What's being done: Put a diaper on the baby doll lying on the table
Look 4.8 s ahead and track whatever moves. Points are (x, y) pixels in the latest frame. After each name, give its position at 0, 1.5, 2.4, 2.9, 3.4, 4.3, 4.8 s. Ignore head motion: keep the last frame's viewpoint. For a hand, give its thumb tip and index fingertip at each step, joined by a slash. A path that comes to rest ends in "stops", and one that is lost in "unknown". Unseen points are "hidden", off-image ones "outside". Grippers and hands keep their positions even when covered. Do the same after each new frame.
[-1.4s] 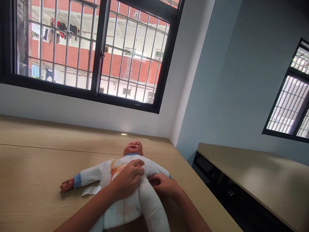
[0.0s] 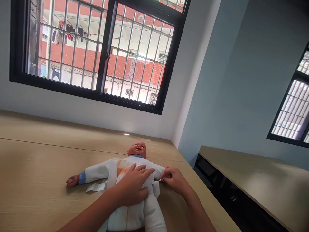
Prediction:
white disposable diaper: (128, 201) (132, 197) (136, 197) (134, 199) (134, 203) (136, 199) (136, 196)
left hand: (143, 192)/(155, 172) (156, 177)/(154, 177) unknown
right hand: (166, 180)/(159, 181) (161, 183)/(163, 182) (162, 187)/(164, 185) unknown

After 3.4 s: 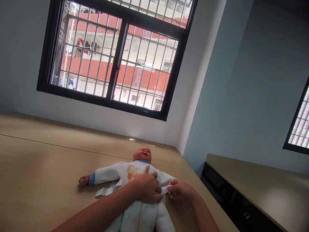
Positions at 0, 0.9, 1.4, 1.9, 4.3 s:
white disposable diaper: (140, 208) (141, 203) (141, 200) (141, 199) (137, 196)
left hand: (161, 197)/(157, 198) (160, 201)/(162, 176) (160, 202)/(164, 172) (129, 158)/(129, 160) unknown
right hand: (167, 189)/(171, 189) (159, 179)/(159, 181) (151, 183)/(148, 179) (143, 186)/(146, 187) (123, 184)/(121, 183)

